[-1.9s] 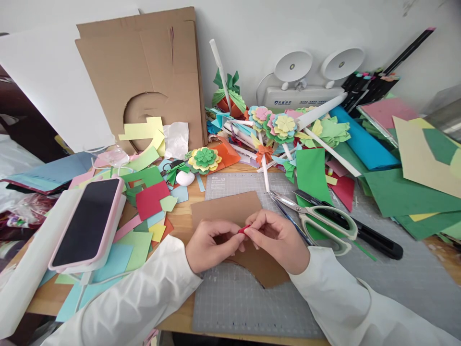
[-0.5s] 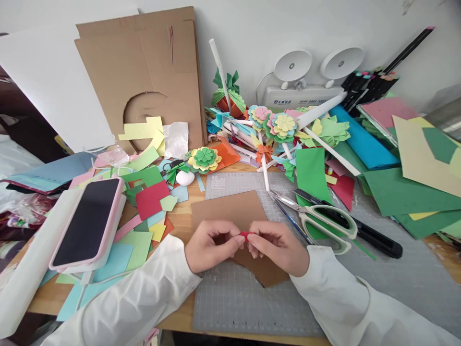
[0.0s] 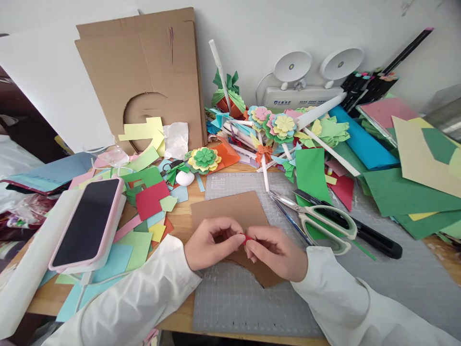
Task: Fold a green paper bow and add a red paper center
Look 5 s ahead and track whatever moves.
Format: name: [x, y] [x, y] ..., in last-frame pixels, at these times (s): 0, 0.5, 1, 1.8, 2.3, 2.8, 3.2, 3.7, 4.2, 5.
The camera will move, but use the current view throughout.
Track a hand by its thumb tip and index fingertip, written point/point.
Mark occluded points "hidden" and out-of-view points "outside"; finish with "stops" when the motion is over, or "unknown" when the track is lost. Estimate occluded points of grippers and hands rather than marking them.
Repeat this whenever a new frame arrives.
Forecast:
small red paper piece: [247, 239] [244, 238] [241, 242] [239, 242] [240, 242] [238, 244] [242, 233] [248, 233] [243, 241] [241, 246]
left hand: [247, 236]/[242, 245] [245, 229]/[238, 239] [246, 239]/[239, 250] [246, 252]/[235, 254] [247, 251]/[239, 255] [247, 253]/[236, 258] [244, 238]/[242, 240] [245, 233]/[241, 241] [245, 244]/[239, 258] [244, 243]/[241, 259]
right hand: [243, 242]/[253, 259] [249, 248]/[245, 239] [251, 252]/[242, 253] [247, 244]/[250, 251] [249, 243]/[256, 244] [247, 244]/[253, 252] [243, 242]/[252, 252] [245, 236]/[252, 240] [246, 239]/[250, 245] [253, 250]/[240, 247]

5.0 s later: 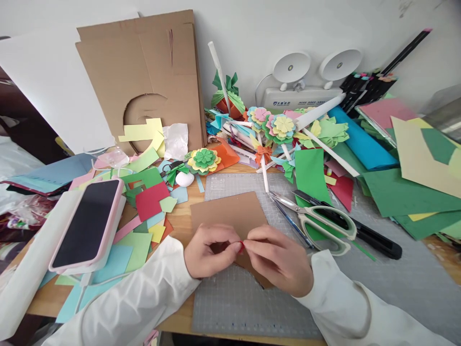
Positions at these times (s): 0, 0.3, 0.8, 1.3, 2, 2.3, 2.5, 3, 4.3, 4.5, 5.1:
small red paper piece: [241, 247] [240, 247] [242, 250] [240, 250] [247, 245] [243, 237] [240, 232] [241, 234] [240, 250] [239, 248] [244, 253]
left hand: [243, 244]/[240, 260] [244, 241]/[238, 259] [245, 254]/[239, 266] [237, 254]/[236, 260] [246, 257]/[251, 253] [245, 242]/[248, 242] [242, 234]/[244, 238] [240, 232]/[243, 239] [244, 258]/[234, 264] [243, 259]/[233, 263] [248, 260]/[246, 269]
right hand: [252, 250]/[239, 248] [251, 253]/[236, 248] [252, 249]/[245, 252] [243, 250]/[245, 252] [253, 242]/[249, 251] [247, 236]/[245, 249] [246, 239]/[245, 238] [249, 232]/[253, 242] [243, 250]/[247, 257] [240, 254]/[246, 256] [247, 247]/[248, 260]

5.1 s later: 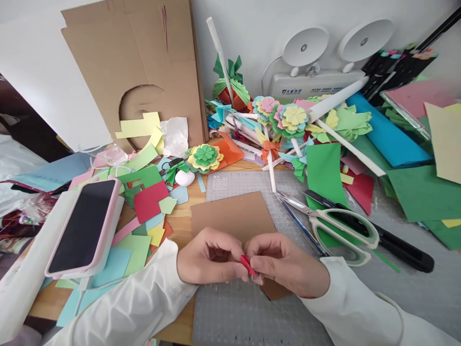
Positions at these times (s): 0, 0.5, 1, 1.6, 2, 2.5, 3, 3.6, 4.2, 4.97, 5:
small red paper piece: [248, 266] [244, 259] [245, 257] [245, 261] [247, 275] [250, 283] [249, 289] [249, 289] [249, 289] [246, 263] [245, 261]
left hand: [253, 276]/[250, 286] [249, 265]/[245, 276] [248, 263]/[243, 275] [249, 256]/[245, 280] [253, 274]/[250, 293] [252, 283]/[244, 299] [253, 292]/[244, 310] [252, 290]/[244, 307] [249, 288]/[244, 305] [248, 259]/[241, 279] [248, 257]/[240, 278]
right hand: [252, 261]/[253, 273] [248, 253]/[252, 267] [248, 257]/[255, 265] [249, 249]/[256, 267] [250, 266]/[253, 273] [248, 282]/[254, 277] [251, 281]/[251, 283] [252, 280]/[252, 282] [248, 281]/[253, 283] [251, 258]/[251, 267] [252, 257]/[250, 266]

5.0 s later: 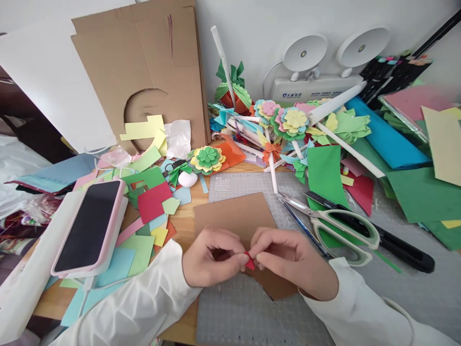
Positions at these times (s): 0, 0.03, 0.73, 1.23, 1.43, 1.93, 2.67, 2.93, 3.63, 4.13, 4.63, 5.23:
small red paper piece: [250, 261] [249, 259] [248, 234] [247, 239] [248, 242] [250, 245] [252, 245] [251, 245] [248, 256] [250, 242] stops
left hand: [252, 257]/[245, 278] [251, 256]/[244, 276] [250, 238]/[251, 244] [250, 242]/[249, 247] [252, 246]/[249, 251] [251, 248]/[248, 252] [257, 252]/[253, 262] [251, 244]/[247, 259] [255, 256]/[243, 268] [251, 242]/[251, 259] [252, 247]/[250, 264] [253, 249]/[249, 264]
right hand: [255, 256]/[255, 266] [255, 256]/[254, 264] [255, 237]/[257, 244] [255, 237]/[257, 245] [255, 237]/[257, 245] [255, 243]/[261, 254] [254, 239]/[257, 247] [253, 243]/[254, 246] [249, 244]/[255, 250] [250, 245]/[253, 243] [257, 237]/[252, 237] [249, 245]/[255, 251]

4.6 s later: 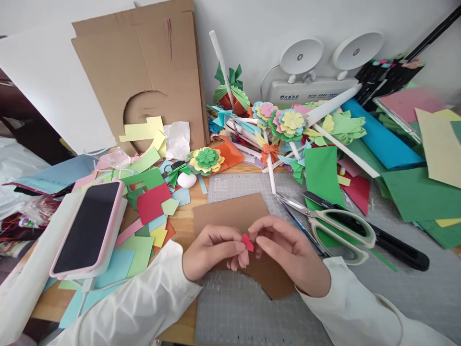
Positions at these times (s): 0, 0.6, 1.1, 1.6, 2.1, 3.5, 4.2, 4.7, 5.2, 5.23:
small red paper piece: [247, 242] [247, 244] [246, 240] [250, 251] [248, 249] [251, 266] [245, 240] stops
left hand: [250, 246]/[248, 263] [251, 249]/[247, 264] [251, 241]/[250, 260] [248, 248]/[247, 265] [245, 242]/[247, 260] [256, 262]/[253, 280] [251, 241]/[250, 263] [249, 237]/[245, 244] [252, 242]/[245, 247] [252, 243]/[246, 247]
right hand: [255, 237]/[251, 237] [248, 245]/[253, 251] [250, 240]/[255, 248] [252, 245]/[254, 252] [250, 246]/[252, 252] [246, 252]/[254, 257] [247, 245]/[253, 246] [247, 237]/[256, 246] stops

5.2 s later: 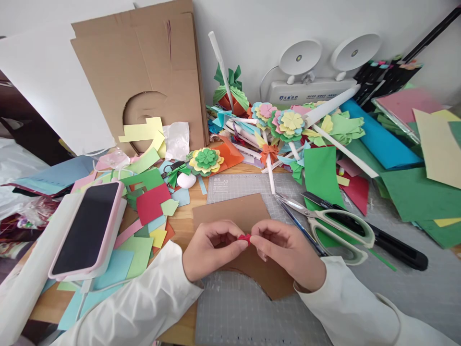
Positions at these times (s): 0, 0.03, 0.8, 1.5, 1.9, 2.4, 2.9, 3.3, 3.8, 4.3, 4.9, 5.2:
small red paper piece: [245, 238] [245, 238] [242, 239] [244, 246] [243, 249] [245, 237] [247, 236] [249, 237] [251, 240] [249, 244] [253, 236] [261, 230]
left hand: [251, 242]/[245, 247] [251, 243]/[245, 248] [239, 241]/[247, 243] [243, 248]/[249, 253] [246, 251]/[246, 260] [247, 239]/[244, 250] [248, 237]/[246, 246] [247, 239]/[246, 248] [247, 243]/[247, 247] [248, 244]/[244, 251] [248, 237]/[248, 242] [247, 242]/[256, 227]
right hand: [248, 235]/[254, 244] [248, 236]/[254, 245] [256, 244]/[248, 243] [253, 247]/[245, 248] [251, 250]/[248, 255] [254, 230]/[248, 240] [251, 235]/[253, 244] [249, 239]/[250, 242] [251, 237]/[255, 245] [248, 243]/[253, 250] [251, 238]/[256, 242] [261, 233]/[261, 237]

